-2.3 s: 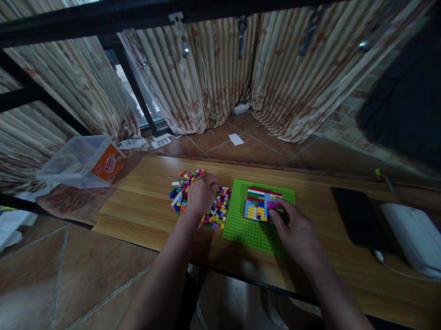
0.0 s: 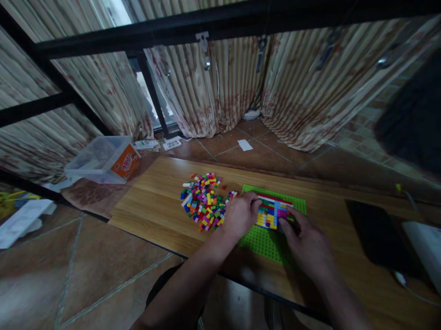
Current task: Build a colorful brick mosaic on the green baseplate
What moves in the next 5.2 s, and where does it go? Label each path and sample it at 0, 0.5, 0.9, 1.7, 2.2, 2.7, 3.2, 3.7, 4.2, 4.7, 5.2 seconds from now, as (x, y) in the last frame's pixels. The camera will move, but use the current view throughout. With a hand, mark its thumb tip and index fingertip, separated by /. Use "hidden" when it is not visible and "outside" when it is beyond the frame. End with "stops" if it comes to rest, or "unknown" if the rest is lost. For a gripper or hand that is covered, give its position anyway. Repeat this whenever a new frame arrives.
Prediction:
long white brick: (187, 185) (187, 185) (187, 185) (187, 185) (187, 185) (187, 185) (187, 185) (187, 185) (207, 191) (231, 198) (260, 207)
small red brick: (224, 187) hidden hidden (251, 205) (254, 201) hidden hidden hidden hidden hidden hidden
left hand: (258, 202)/(258, 204) (219, 190)/(226, 190) (231, 189)/(234, 190) (261, 209)/(259, 207) (255, 201)/(257, 201) (259, 203)/(259, 202) (260, 205)/(260, 202) (223, 185)/(228, 184) (190, 185)/(191, 183) (197, 176)/(196, 177) (257, 209)/(260, 212)

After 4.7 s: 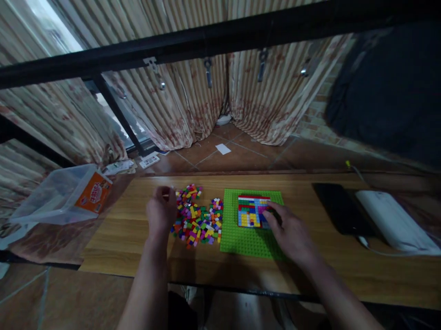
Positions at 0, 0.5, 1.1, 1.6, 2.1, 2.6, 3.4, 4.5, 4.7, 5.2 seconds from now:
long white brick: (214, 207) (242, 210) (245, 210) (241, 207) (242, 209) (244, 211) (244, 211) (244, 211) (244, 211) hidden
small purple brick: hidden hidden hidden hidden hidden hidden hidden (229, 202) (236, 205) (246, 214)
left hand: (176, 192)/(175, 193) (240, 212)/(243, 215) (242, 213)/(246, 211) (241, 206)/(241, 203) (244, 207)/(241, 201) (215, 195)/(218, 193) (211, 213)/(220, 212) (234, 204)/(232, 203) (239, 207)/(239, 209) (249, 220)/(250, 218)

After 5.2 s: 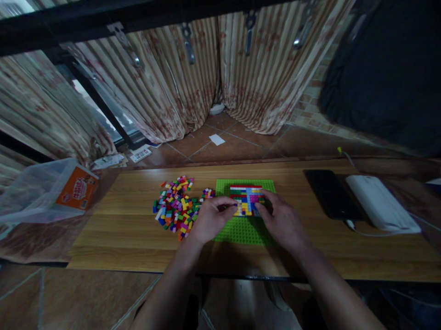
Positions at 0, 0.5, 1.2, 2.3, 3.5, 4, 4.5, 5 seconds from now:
small purple brick: (237, 204) (241, 208) (262, 205) (256, 210) hidden hidden hidden hidden
small pink brick: hidden hidden hidden hidden hidden (239, 211) (245, 211) (256, 210)
left hand: (239, 210)/(241, 208) (245, 208)/(243, 214) (245, 209)/(243, 211) (245, 212)/(245, 214) (244, 217)/(248, 216) (243, 216)/(246, 205) (243, 217)/(247, 206) (241, 215)/(246, 213)
right hand: (258, 202)/(259, 191) (248, 212)/(239, 204) (268, 209)/(263, 208) (257, 210)/(255, 207) (255, 208)/(255, 212) (245, 216)/(238, 210) (250, 213)/(247, 214) (258, 210)/(257, 212)

